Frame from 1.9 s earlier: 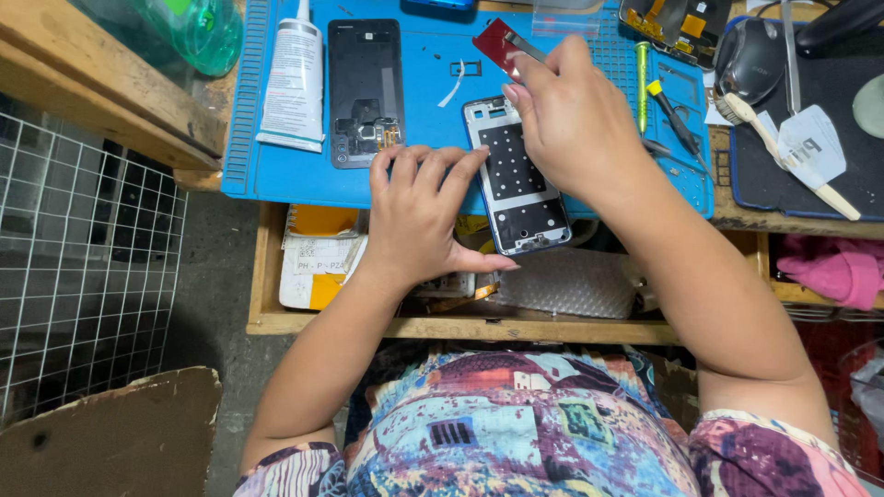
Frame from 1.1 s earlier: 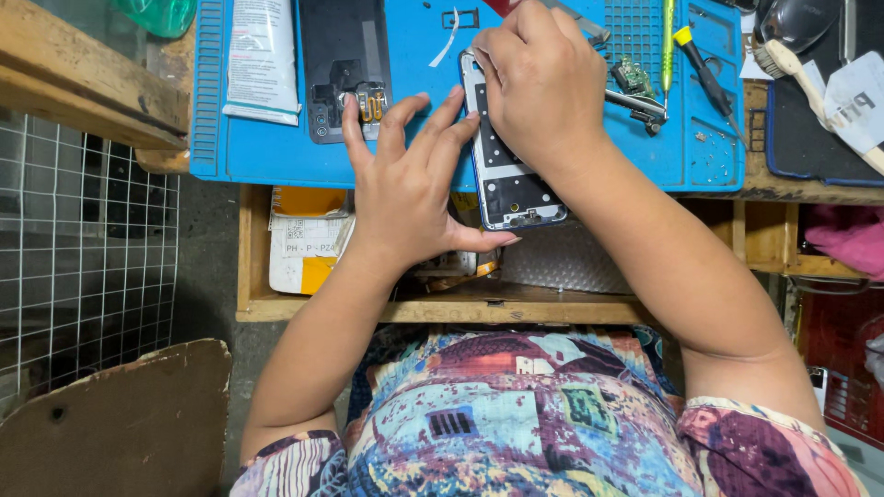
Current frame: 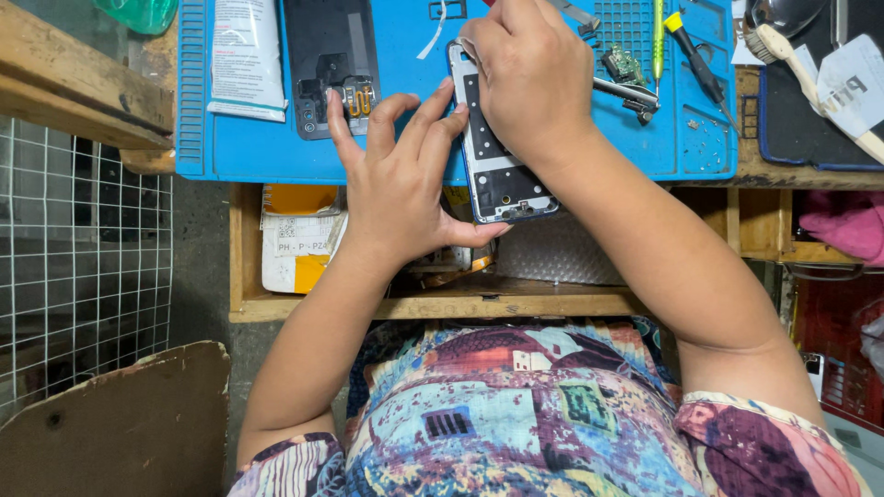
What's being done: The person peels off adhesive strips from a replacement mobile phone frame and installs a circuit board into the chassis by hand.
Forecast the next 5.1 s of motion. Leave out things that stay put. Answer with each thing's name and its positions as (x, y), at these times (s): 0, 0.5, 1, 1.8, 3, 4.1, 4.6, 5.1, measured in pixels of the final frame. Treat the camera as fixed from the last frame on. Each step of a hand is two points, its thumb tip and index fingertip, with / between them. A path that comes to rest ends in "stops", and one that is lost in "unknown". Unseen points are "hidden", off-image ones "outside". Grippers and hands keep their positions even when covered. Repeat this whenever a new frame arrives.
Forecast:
silver metal scraping tool: (612, 88) (609, 91) (625, 123) (599, 128) (598, 129) (622, 71) (615, 91) (605, 86)
left hand: (510, 227)/(452, 114) (510, 230)/(451, 116) (516, 232)/(453, 114) (520, 230)/(452, 114) (515, 229)/(449, 113) (504, 232)/(448, 113) (499, 235)/(410, 69) (502, 232)/(412, 71)
right hand: (481, 44)/(469, 36) (479, 46)/(473, 41) (480, 41)/(488, 38) (463, 37)/(463, 31) (458, 37)/(455, 32) (454, 59)/(455, 51) (466, 45)/(473, 39) (471, 37)/(468, 30)

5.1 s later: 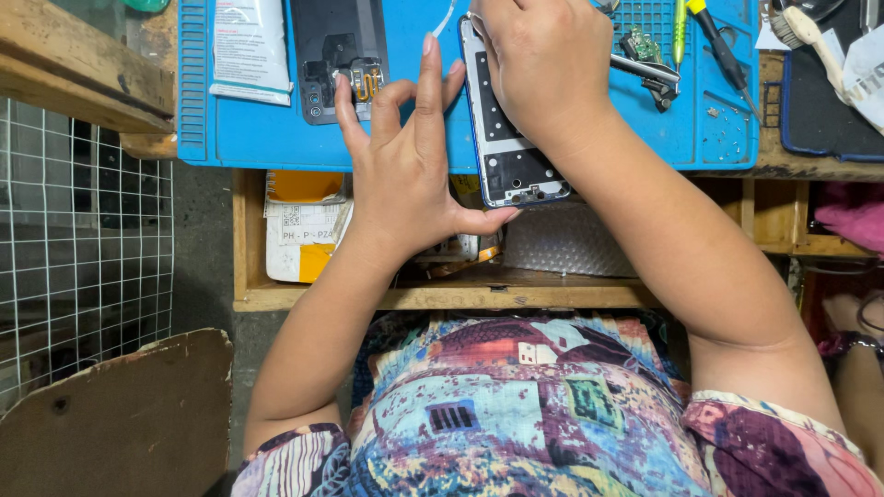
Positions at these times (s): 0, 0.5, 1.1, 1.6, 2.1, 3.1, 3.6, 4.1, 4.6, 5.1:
silver metal scraping tool: (628, 65) (624, 53) (637, 49) (645, 89) (653, 137) (632, 68) (622, 67) (629, 43) (639, 77) (649, 126)
left hand: (515, 219)/(426, 49) (512, 221)/(430, 47) (510, 219)/(418, 44) (507, 217)/(437, 50) (506, 216)/(457, 59) (510, 213)/(464, 82) (509, 213)/(463, 78) (506, 219)/(443, 64) (508, 217)/(417, 43) (508, 212)/(466, 73)
right hand: (487, 14)/(484, 5) (487, 26)/(480, 17) (491, 66)/(487, 58) (497, 100)/(485, 99) (502, 162)/(489, 152) (483, 20)/(476, 8) (482, 23)/(472, 11) (484, 46)/(473, 30) (493, 81)/(486, 76) (498, 136)/(489, 126)

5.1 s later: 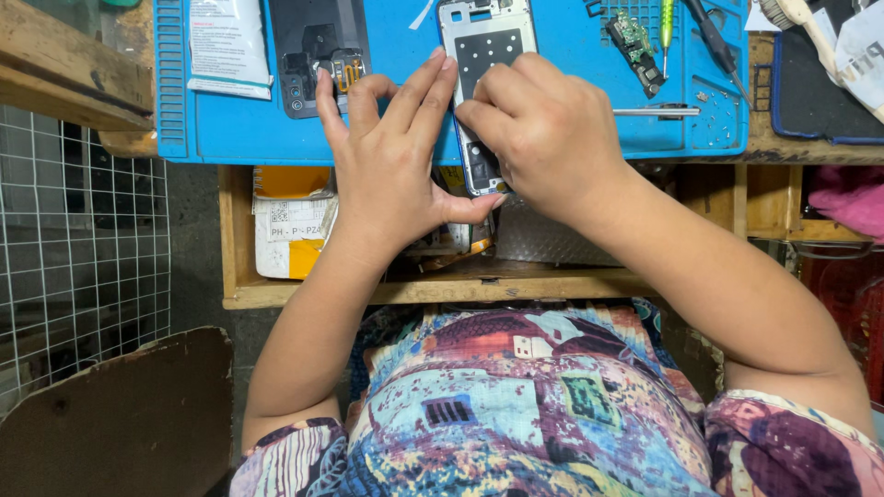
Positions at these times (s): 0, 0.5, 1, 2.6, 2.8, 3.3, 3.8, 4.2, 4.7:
silver metal scraping tool: (633, 112) (644, 171) (671, 127) (603, 57) (604, 58) (610, 26) (620, 58) (631, 111) (635, 100)
left hand: (495, 203)/(446, 62) (486, 212)/(445, 58) (494, 207)/(443, 62) (498, 204)/(442, 62) (498, 205)/(442, 61) (496, 205)/(441, 64) (496, 209)/(387, 37) (493, 205)/(441, 65) (498, 204)/(443, 64)
right hand: (480, 126)/(471, 116) (496, 200)/(479, 177) (507, 107)/(489, 94) (446, 4)/outside (453, 3)/outside (473, 31)/(455, 20) (470, 79)/(462, 72) (479, 140)/(467, 124) (481, 97)/(474, 88)

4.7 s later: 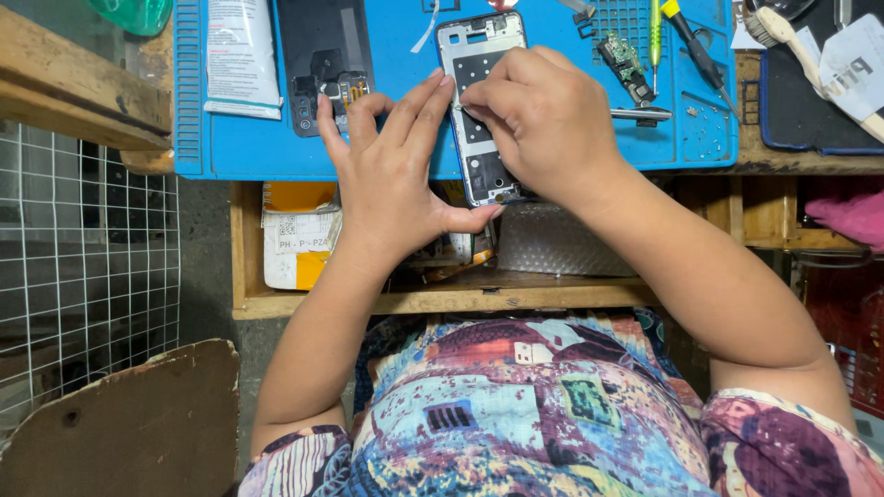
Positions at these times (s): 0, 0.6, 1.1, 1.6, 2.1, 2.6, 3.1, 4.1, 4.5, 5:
silver metal scraping tool: (628, 113) (635, 118) (614, 83) (574, 118) (725, 169) (727, 176) (644, 104) (625, 100) stops
right hand: (482, 111)/(474, 102) (489, 121)/(478, 116) (469, 136)/(474, 113) (568, 139)/(565, 112) (562, 149)/(553, 119) (568, 129)/(566, 119) (473, 114)/(478, 99) (458, 111)/(459, 101) stops

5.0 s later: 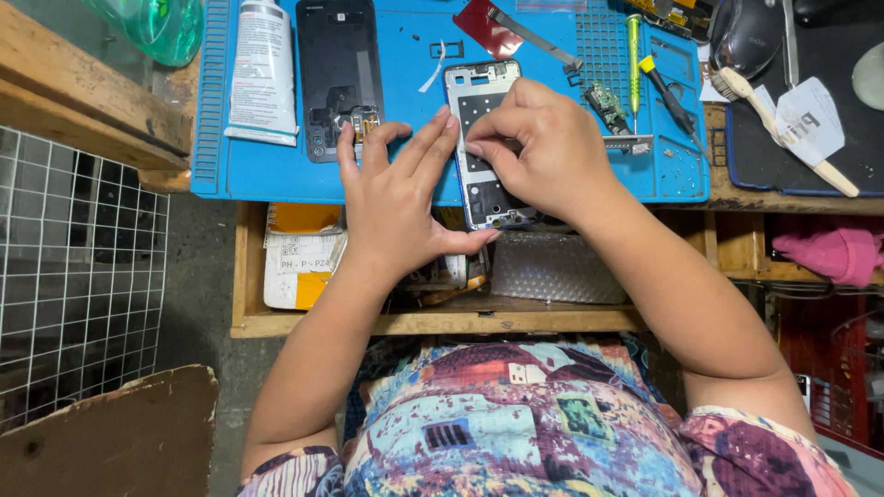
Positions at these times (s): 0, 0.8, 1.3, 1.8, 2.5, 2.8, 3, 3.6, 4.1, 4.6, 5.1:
silver metal scraping tool: (619, 141) (618, 141) (620, 143) (618, 150) (622, 149) (622, 151) (623, 154) (626, 168) (625, 182) (622, 146) (610, 146)
right hand: (472, 148)/(473, 139) (475, 154)/(475, 145) (476, 155)/(475, 145) (474, 152)/(475, 144) (475, 161)/(474, 150) (479, 172)/(478, 164) (478, 167)/(477, 158) (480, 176)/(479, 160) (500, 193)/(485, 175) (484, 151)/(481, 142) (483, 141)/(474, 130)

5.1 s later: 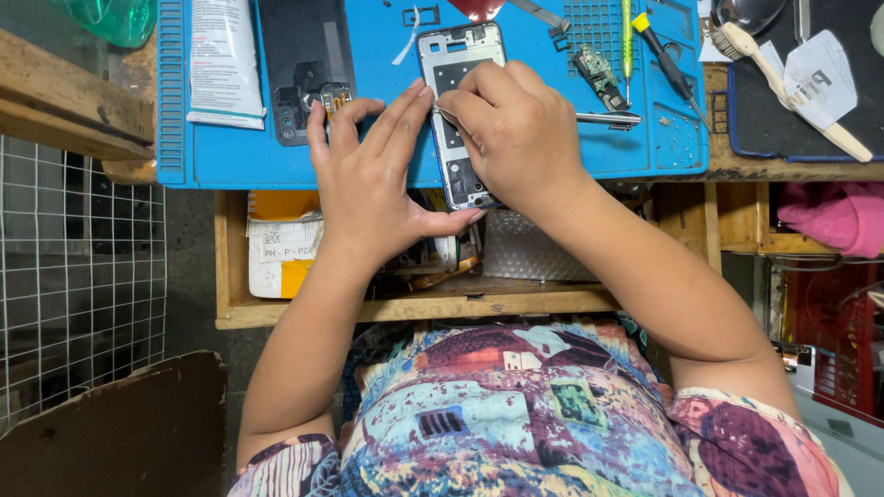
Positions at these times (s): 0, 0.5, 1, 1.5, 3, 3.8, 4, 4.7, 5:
phone frame with blue edges: (471, 117) (469, 118) (470, 109) (468, 121) (445, 126) (434, 136) (439, 133) (449, 133) (456, 132)
silver metal scraping tool: (595, 117) (592, 115) (606, 180) (759, 210) hidden (646, 80) (637, 74) (632, 80) (629, 82)
left hand: (480, 214)/(421, 99) (478, 215)/(421, 100) (472, 221)/(421, 92) (455, 182)/(409, 93) (435, 63)/outside (408, 79)/outside (417, 79)/outside (436, 78)/outside (445, 77)/(457, 37)
right hand: (458, 117)/(448, 105) (455, 130)/(439, 114) (470, 223)/(457, 200) (624, 151)/(621, 142) (476, 224)/(467, 195) (499, 66)/(486, 67) (496, 65)/(482, 66) (500, 73)/(482, 67) (495, 81)/(479, 64)

